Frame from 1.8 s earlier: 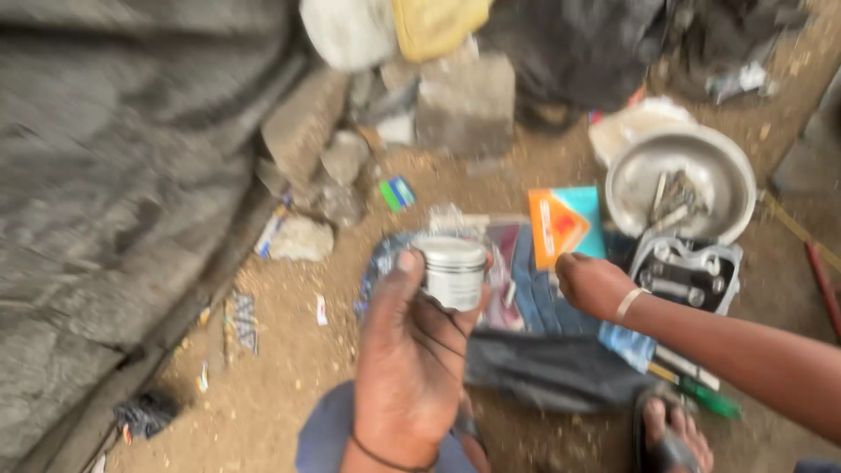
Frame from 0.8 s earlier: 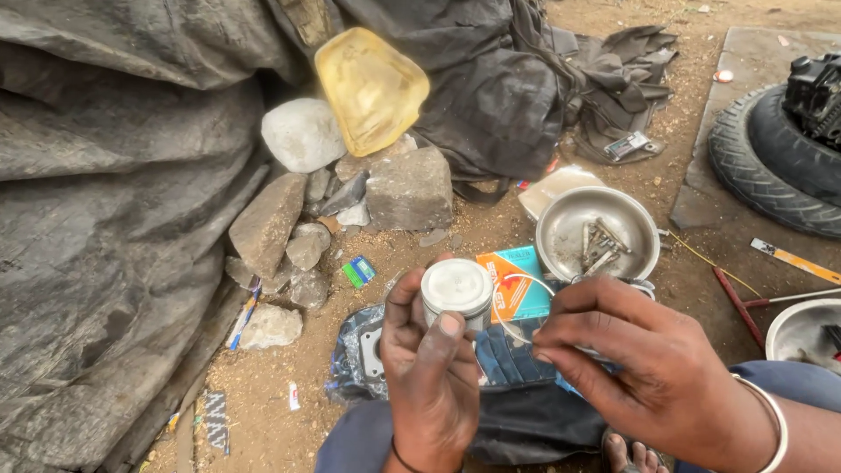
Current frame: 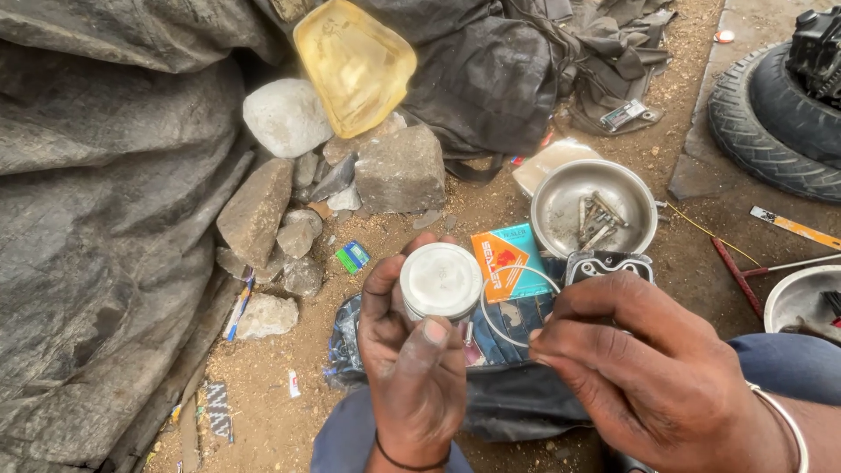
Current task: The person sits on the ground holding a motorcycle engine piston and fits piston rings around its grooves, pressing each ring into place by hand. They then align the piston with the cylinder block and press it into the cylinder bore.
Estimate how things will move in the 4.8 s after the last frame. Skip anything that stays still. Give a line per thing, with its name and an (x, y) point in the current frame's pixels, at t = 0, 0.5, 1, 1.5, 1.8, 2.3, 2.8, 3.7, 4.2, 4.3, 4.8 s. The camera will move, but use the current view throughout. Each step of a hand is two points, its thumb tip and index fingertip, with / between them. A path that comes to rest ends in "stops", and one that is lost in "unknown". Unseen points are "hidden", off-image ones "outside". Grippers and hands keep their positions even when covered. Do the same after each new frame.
silver piston: (440, 282) (445, 277) (451, 283) (452, 287) (454, 287) (455, 296) (476, 297) (497, 312) (503, 300) (505, 303) (495, 306)
thin metal piston ring: (520, 306) (521, 303) (528, 304) (529, 306) (530, 303) (521, 310) (494, 295) (512, 303) (513, 285) (515, 288) (507, 294)
left hand: (436, 324)/(399, 261) (434, 315)/(411, 252) (438, 317)/(418, 249) (424, 313)/(425, 249) (426, 309)/(427, 247) (405, 300)/(449, 246) (423, 272)/(486, 267) (469, 290)/(487, 270) (536, 323)/(489, 249) (531, 325)/(494, 255) (531, 318)/(484, 266)
right hand: (551, 359)/(546, 337) (556, 358)/(549, 336) (565, 349)/(560, 336) (557, 353)/(568, 331) (560, 351)/(569, 326) (563, 346)/(565, 326) (550, 328)/(523, 286) (534, 354)/(510, 280) (545, 297)/(529, 295) (544, 301)/(535, 298) (550, 321)/(554, 305)

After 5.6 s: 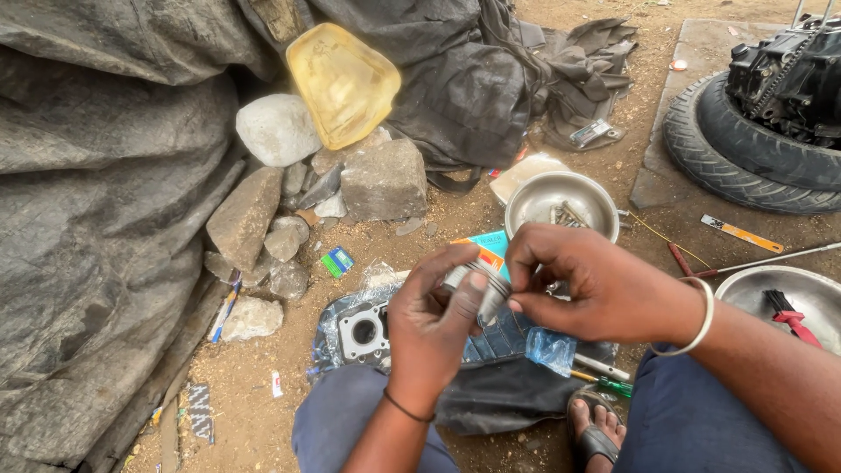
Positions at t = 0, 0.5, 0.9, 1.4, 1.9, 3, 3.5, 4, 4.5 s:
silver piston: (478, 289) (480, 300) (483, 304) (492, 291) (497, 288) (496, 296) (494, 297) (491, 296) (488, 298)
thin metal piston ring: (489, 279) (493, 294) (496, 300) (504, 288) (512, 284) (512, 293) (511, 294) (507, 294) (500, 298)
left hand: (477, 278)/(472, 253) (454, 260)/(482, 265) (460, 262)/(492, 270) (473, 274)/(484, 256) (500, 304)/(490, 256) (508, 312)/(484, 269) (505, 311)/(485, 268) (492, 303)/(483, 266) (476, 303)/(485, 267)
right hand: (516, 308)/(523, 291) (516, 330)/(478, 264) (520, 339)/(481, 276) (526, 327)/(489, 259) (534, 332)/(497, 251) (532, 345)/(502, 270) (533, 342)/(503, 266) (521, 335)/(495, 268) (513, 343)/(490, 270)

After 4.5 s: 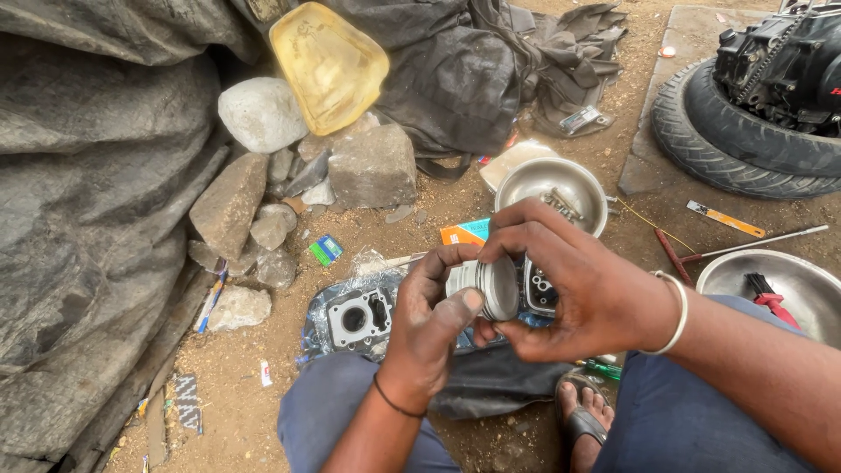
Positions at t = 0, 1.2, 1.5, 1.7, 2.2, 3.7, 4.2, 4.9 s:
silver piston: (484, 288) (478, 283) (476, 284) (474, 285) (474, 285) (491, 261) (474, 269) (473, 271)
thin metal piston ring: (497, 288) (499, 284) (497, 285) (493, 286) (495, 286) (511, 255) (490, 272) (481, 275)
left hand: (472, 292)/(481, 256) (470, 310)/(469, 242) (483, 322)/(471, 244) (483, 319)/(468, 248) (487, 320)/(470, 246) (467, 304)/(472, 240) (456, 289)/(465, 227) (435, 263)/(465, 242)
right hand: (509, 333)/(487, 258) (496, 330)/(500, 243) (500, 330)/(497, 247) (497, 330)/(496, 250) (498, 330)/(494, 251) (518, 305)/(498, 220) (495, 311)/(493, 237) (480, 325)/(484, 227)

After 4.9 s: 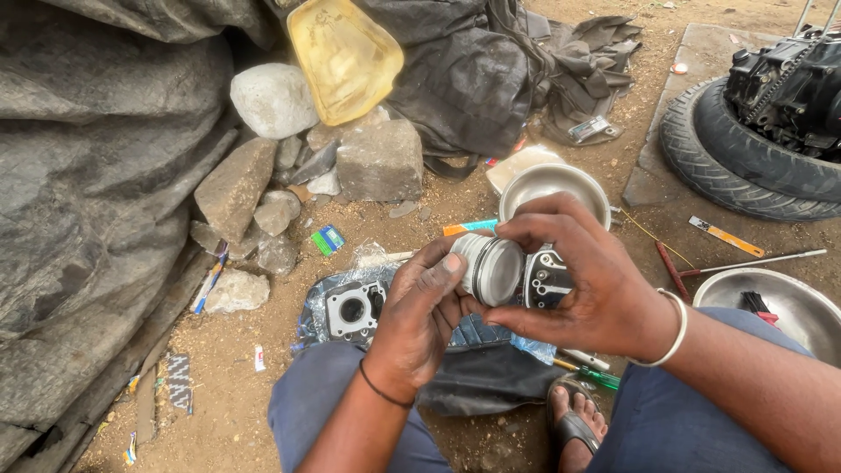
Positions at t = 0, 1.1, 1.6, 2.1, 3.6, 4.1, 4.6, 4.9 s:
silver piston: (488, 268) (444, 280) (459, 287) (471, 277) (494, 259) (492, 258) (493, 260) (490, 254)
left hand: (450, 257)/(479, 240) (425, 230)/(484, 267) (435, 242)/(474, 258) (439, 241)/(476, 256) (452, 255)/(492, 260) (450, 252)/(493, 253) (449, 251)/(496, 255) (447, 254)/(486, 243)
right hand: (492, 322)/(504, 224) (480, 352)/(471, 233) (468, 352)/(458, 242) (488, 308)/(465, 237) (515, 262)/(483, 221) (520, 264)/(486, 219) (520, 268)/(485, 212) (519, 257)/(485, 207)

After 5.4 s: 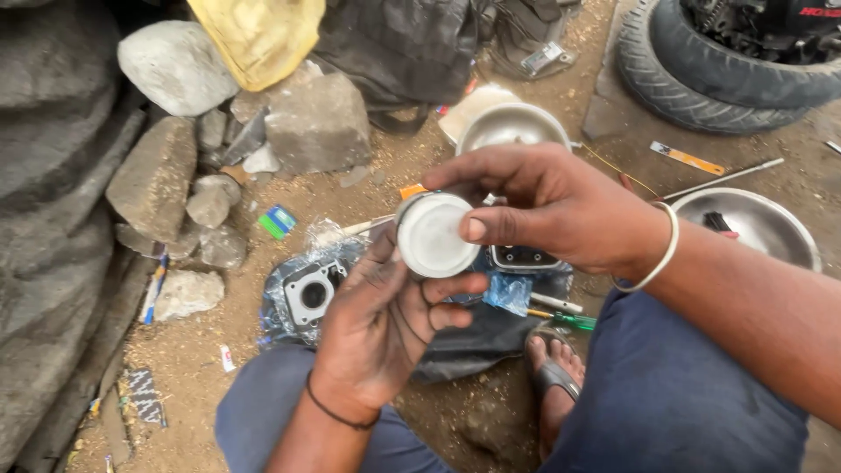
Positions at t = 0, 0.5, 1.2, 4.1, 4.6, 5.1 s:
silver piston: (436, 235) (450, 237) (446, 236) hidden hidden (379, 304)
finned cylinder head with valves: (527, 244) (527, 244) (527, 244) (519, 327) (550, 333) (547, 334)
left hand: (395, 248)/(430, 214) (418, 262)/(442, 232) (407, 258)/(440, 234) unknown
right hand: (469, 229)/(426, 185) (475, 218)/(436, 186) (474, 211)/(436, 189) (538, 340)/(520, 309) (570, 346)/(565, 315) (572, 351)/(557, 319)

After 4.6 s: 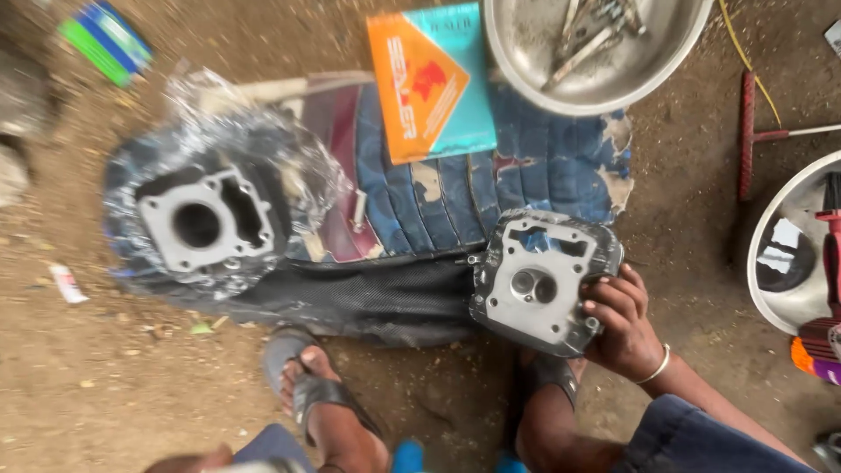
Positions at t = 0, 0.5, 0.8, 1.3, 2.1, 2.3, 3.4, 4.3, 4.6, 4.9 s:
silver piston: hidden (333, 356) (419, 255) (429, 261) (446, 276) (450, 276) (461, 289) (458, 288) (438, 265) (405, 261)
finned cylinder head with valves: (545, 282) (541, 283) (501, 284) (500, 294) (497, 291) (492, 291) (500, 302) (499, 304) (492, 306) (475, 307)
right hand: (570, 321)/(586, 304) (571, 330)/(573, 305) (542, 330)/(516, 294) (534, 332)/(503, 300) (520, 339)/(498, 304) (513, 337)/(499, 308) (514, 345)/(511, 322) (516, 346)/(507, 323) (524, 352)/(508, 326) (512, 358)/(490, 323)

